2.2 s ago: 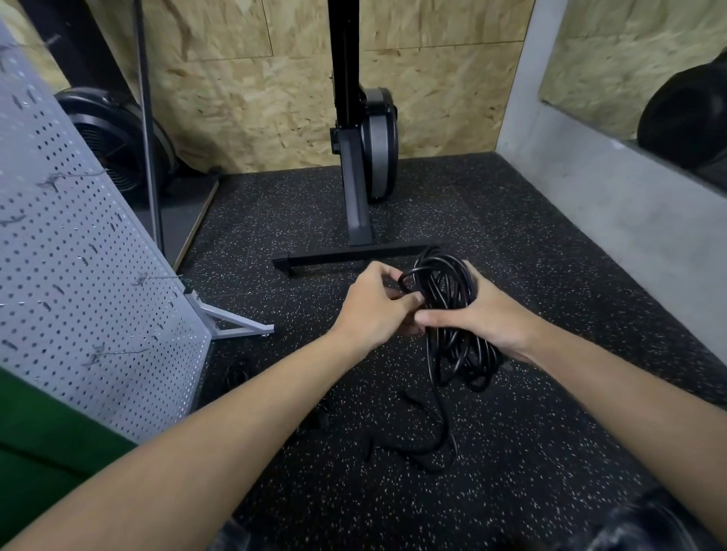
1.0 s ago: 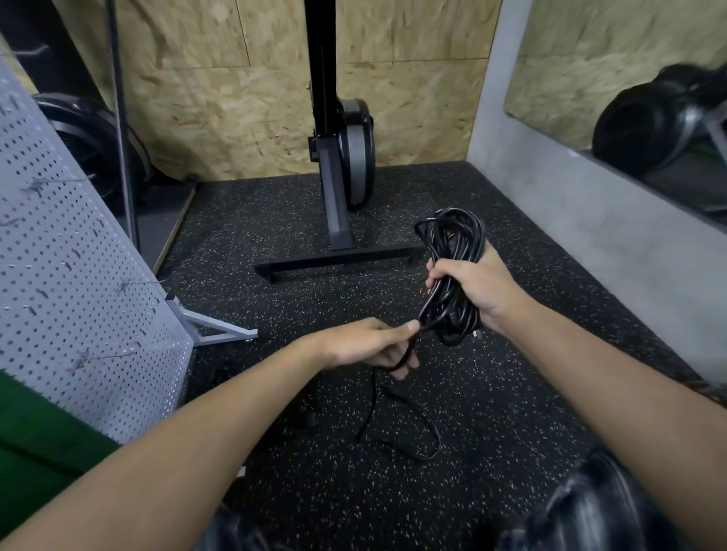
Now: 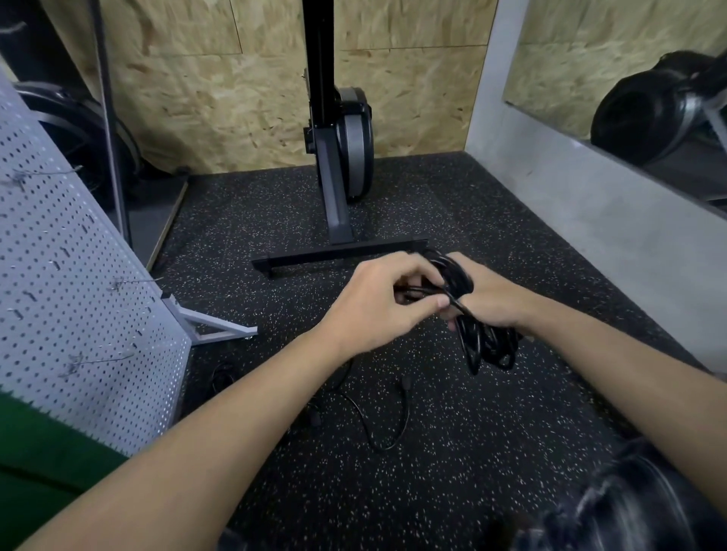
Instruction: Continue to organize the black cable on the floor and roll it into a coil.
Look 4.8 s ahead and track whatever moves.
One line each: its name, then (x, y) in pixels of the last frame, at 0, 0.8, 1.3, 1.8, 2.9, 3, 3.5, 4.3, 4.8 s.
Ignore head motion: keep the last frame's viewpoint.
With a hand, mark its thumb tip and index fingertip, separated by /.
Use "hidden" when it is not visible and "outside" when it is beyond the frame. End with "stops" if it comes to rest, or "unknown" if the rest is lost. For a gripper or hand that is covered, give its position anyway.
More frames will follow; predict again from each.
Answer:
black power cable coil: (471, 312) (446, 329) (454, 312) (449, 318) (452, 320) (455, 325) (457, 316) (462, 294) (445, 313)
left hand: (443, 300)/(439, 286) (407, 290)/(425, 277) (380, 282)/(381, 287) (383, 258)/(412, 239) (403, 286)/(398, 280) (410, 286)/(407, 280) (427, 282)/(394, 264) (417, 264)/(415, 278) (443, 275)/(401, 286)
right hand: (444, 313)/(433, 277) (422, 332)/(401, 334) (435, 326)/(416, 315) (426, 328)/(404, 317) (423, 330)/(413, 324) (424, 333)/(413, 330) (423, 316)/(413, 311) (426, 284)/(426, 263) (417, 318)/(406, 285)

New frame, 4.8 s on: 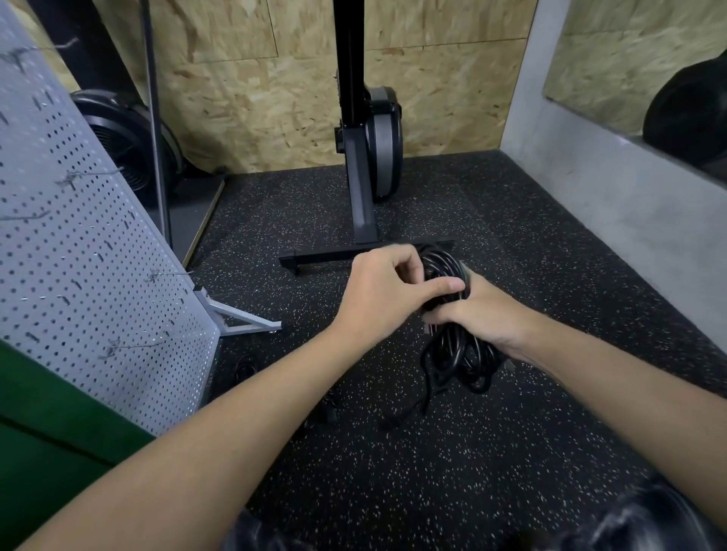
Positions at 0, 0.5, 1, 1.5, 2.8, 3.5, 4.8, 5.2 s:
black power cable coil: (457, 318) (456, 331) (450, 332) (440, 337) (476, 314) (486, 281) (463, 309) (463, 303)
left hand: (455, 280)/(412, 289) (442, 287)/(454, 262) (432, 268)/(417, 279) (403, 254)/(427, 262) (446, 318)/(427, 303) (396, 324)/(395, 323) (400, 270)/(404, 286) (398, 265)/(400, 294)
right hand: (429, 321)/(419, 288) (427, 334)/(414, 293) (426, 333)/(423, 259) (419, 312)/(405, 280) (464, 303)/(431, 276) (489, 273)/(460, 242) (440, 305)/(462, 286) (440, 298)/(466, 282)

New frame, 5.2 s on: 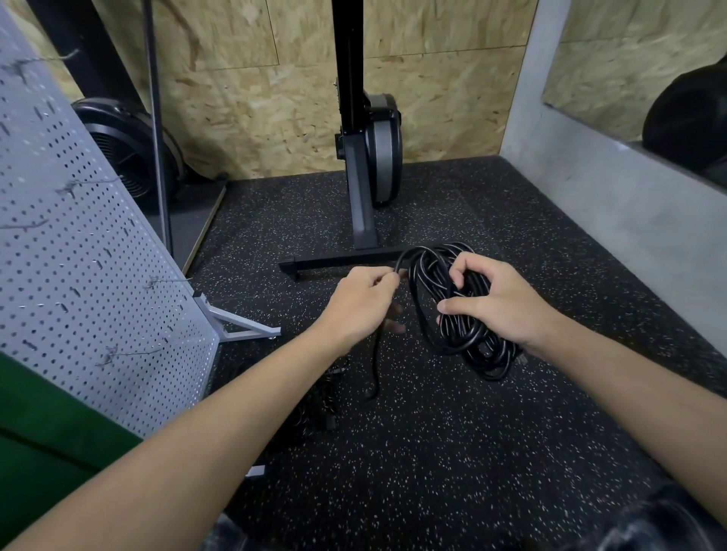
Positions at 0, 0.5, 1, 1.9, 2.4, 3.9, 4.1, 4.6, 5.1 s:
black power cable coil: (460, 311) (453, 309) (456, 316) (459, 312) (426, 358) (444, 320) (440, 331) (453, 347) (436, 373)
left hand: (395, 273)/(397, 302) (408, 288)/(407, 283) (417, 303)/(408, 299) (404, 261)/(409, 249) (399, 291)/(398, 287) (438, 337)/(427, 340) (428, 346)/(413, 355) (426, 363)/(418, 365) (438, 356)/(426, 332)
right hand: (437, 306)/(463, 290) (430, 302)/(446, 282) (429, 306)/(446, 289) (436, 307)/(442, 255) (417, 368)/(404, 344) (419, 308)/(438, 299) (426, 349)/(435, 316) (445, 378)/(446, 336) (436, 407)/(436, 370)

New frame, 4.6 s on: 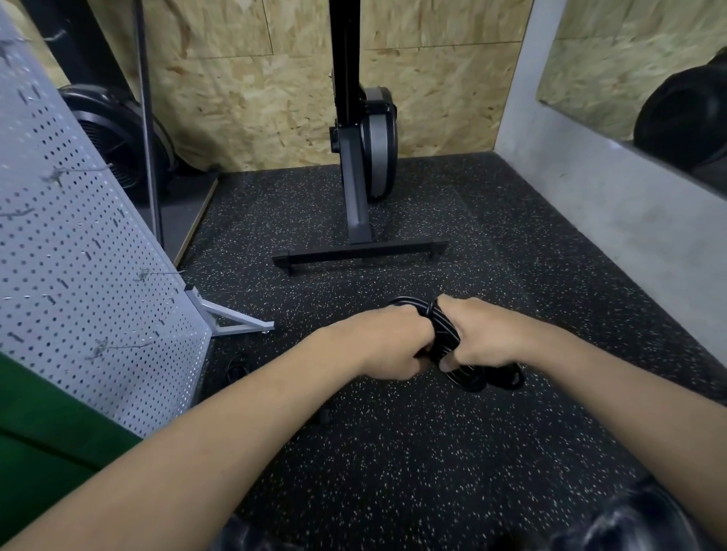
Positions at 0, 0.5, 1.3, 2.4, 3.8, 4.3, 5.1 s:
black power cable coil: (449, 341) (432, 366) (419, 355) (438, 278) (415, 338) (420, 320) (427, 311)
left hand: (422, 356)/(414, 359) (434, 349)/(423, 325) (418, 312)/(393, 317) (420, 310)/(413, 332) (411, 295)/(404, 303) (397, 292)/(413, 286) (404, 307)/(409, 301)
right hand: (441, 371)/(441, 330) (431, 399)/(432, 363) (432, 396)/(417, 320) (440, 303)/(436, 252) (427, 368)/(410, 328) (431, 353)/(411, 302) (434, 343)/(416, 280)

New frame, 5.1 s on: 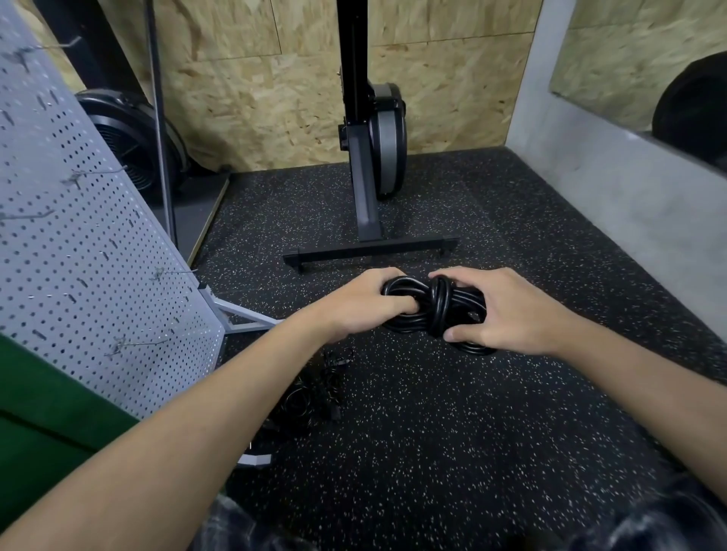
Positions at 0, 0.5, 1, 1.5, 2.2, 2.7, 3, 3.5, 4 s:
black power cable coil: (437, 308) (452, 322) (459, 316) (460, 318) (453, 328) (458, 316) (456, 317) (461, 314) (462, 317)
left hand: (413, 304)/(419, 298) (425, 302)/(420, 302) (431, 294)/(428, 284) (432, 291)/(423, 296) (429, 296)/(422, 294) (421, 295)/(428, 280) (421, 296)/(417, 294) (423, 294)/(423, 285) (422, 296)/(424, 293)
right hand: (444, 339)/(426, 277) (419, 306)/(423, 293) (435, 296)/(430, 285) (439, 293)/(439, 296) (437, 303)/(443, 308) (433, 292)/(431, 294) (431, 293)/(429, 291) (438, 290)/(427, 286) (437, 297)/(425, 294)

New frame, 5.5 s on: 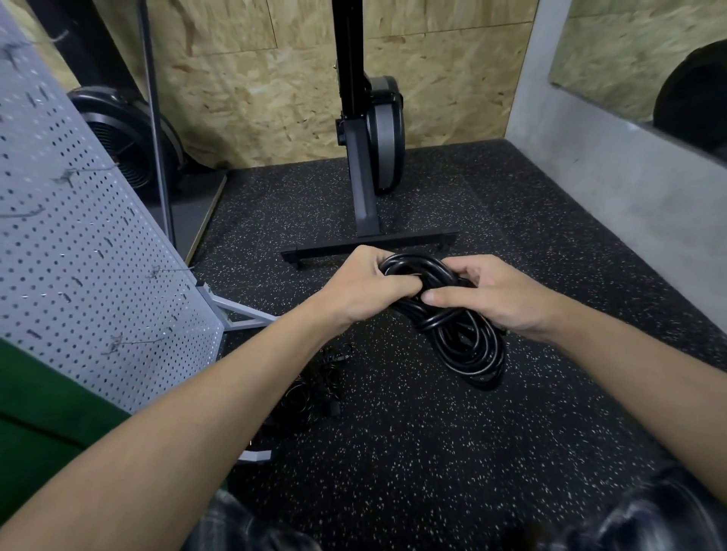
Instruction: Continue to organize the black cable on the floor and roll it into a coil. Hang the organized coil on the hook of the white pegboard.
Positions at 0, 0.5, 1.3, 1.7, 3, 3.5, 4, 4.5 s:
black power cable coil: (448, 315) (442, 320) (444, 321) (442, 324) (363, 317) (314, 358) (317, 356) (252, 328)
left hand: (412, 288)/(405, 297) (405, 298)/(397, 303) (411, 274)/(420, 275) (408, 280)/(416, 277) (351, 351)/(353, 294) (314, 381)/(296, 381) (331, 367)/(314, 372) (260, 311)/(247, 306)
right hand: (426, 296)/(415, 285) (425, 302)/(422, 290) (425, 295)/(420, 291) (423, 295)/(418, 293) (378, 337)/(361, 289) (342, 374)/(342, 324) (315, 357)/(323, 354) (263, 343)/(251, 327)

